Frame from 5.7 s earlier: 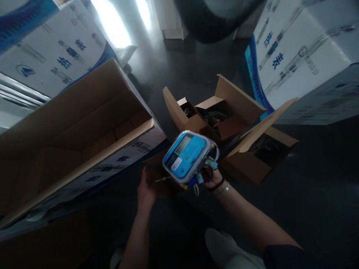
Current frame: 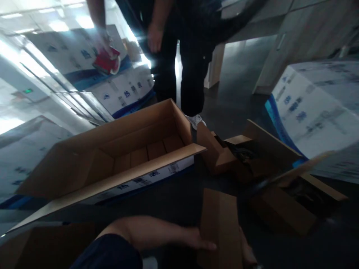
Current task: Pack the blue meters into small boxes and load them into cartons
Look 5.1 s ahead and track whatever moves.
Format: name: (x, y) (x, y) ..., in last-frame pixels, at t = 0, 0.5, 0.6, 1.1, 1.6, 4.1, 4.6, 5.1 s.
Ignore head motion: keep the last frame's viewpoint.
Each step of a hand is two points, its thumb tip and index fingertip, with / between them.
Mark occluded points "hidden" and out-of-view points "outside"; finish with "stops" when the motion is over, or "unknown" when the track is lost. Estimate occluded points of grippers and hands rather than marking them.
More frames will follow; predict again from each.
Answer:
small brown cardboard box: (220, 228) (128, 159) (86, 127) (109, 175) hidden hidden hidden hidden
small brown cardboard box: (214, 152) (214, 152) (214, 152) (214, 152) (214, 152) hidden hidden (189, 193)

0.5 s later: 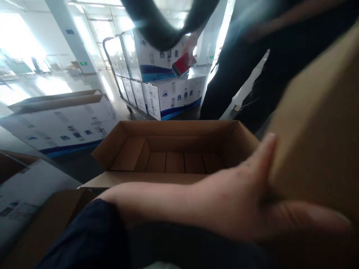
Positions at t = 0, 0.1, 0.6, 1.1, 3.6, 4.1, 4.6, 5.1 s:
small brown cardboard box: (238, 172) (224, 129) (168, 168) hidden hidden hidden hidden hidden
small brown cardboard box: (286, 190) (286, 190) (286, 190) (286, 190) hidden hidden (237, 223) (266, 236)
blue meter with cables: hidden hidden hidden hidden hidden hidden (259, 229) (250, 236)

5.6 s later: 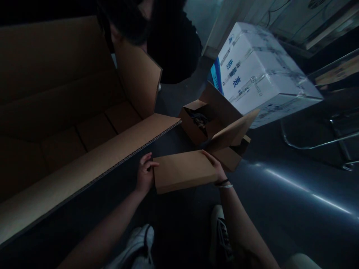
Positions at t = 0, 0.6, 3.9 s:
left hand: (154, 165)/(157, 164) (157, 186)/(162, 183) unknown
right hand: (199, 164)/(199, 155) (208, 175)/(207, 173) (247, 145)/(241, 145)

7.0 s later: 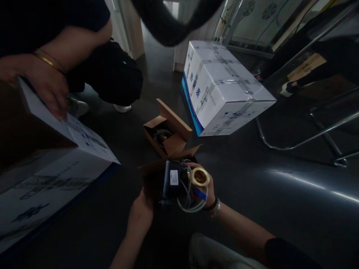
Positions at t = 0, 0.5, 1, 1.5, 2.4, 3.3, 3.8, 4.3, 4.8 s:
small brown cardboard box: (167, 133) (167, 133) (167, 133) (167, 133) (167, 133) hidden hidden (165, 136) (169, 146)
small brown cardboard box: (157, 179) (179, 183) (179, 183) (182, 184) (187, 193) hidden outside hidden hidden
blue meter with cables: hidden (168, 188) (180, 183) hidden hidden hidden hidden hidden hidden
left hand: (150, 191)/(153, 188) (152, 193)/(152, 184) (156, 181)/(150, 176) (160, 209)/(156, 198) (180, 192)/(169, 188) unknown

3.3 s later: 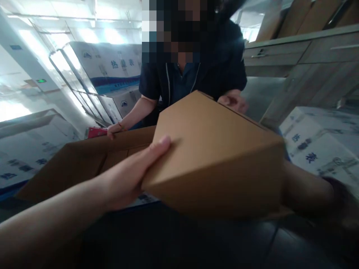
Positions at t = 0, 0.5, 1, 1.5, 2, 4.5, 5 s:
small brown cardboard box: hidden hidden (261, 185) (256, 197) (261, 205) hidden hidden
small brown cardboard box: (216, 157) (159, 155) hidden hidden hidden hidden hidden
blue meter with cables: (259, 183) (259, 183) (259, 183) (259, 183) (276, 207) hidden hidden
left hand: (168, 137)/(180, 153) (150, 167)/(153, 165) unknown

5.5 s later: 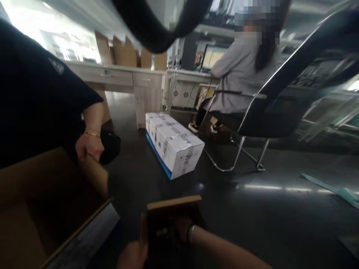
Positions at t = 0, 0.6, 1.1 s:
blue meter with cables: (167, 232) (176, 230) hidden
left hand: (148, 239)/(145, 247) (156, 227)/(152, 215) (154, 255)/(157, 241)
right hand: (167, 226)/(165, 217) (191, 223)/(189, 210) (205, 236)/(201, 234)

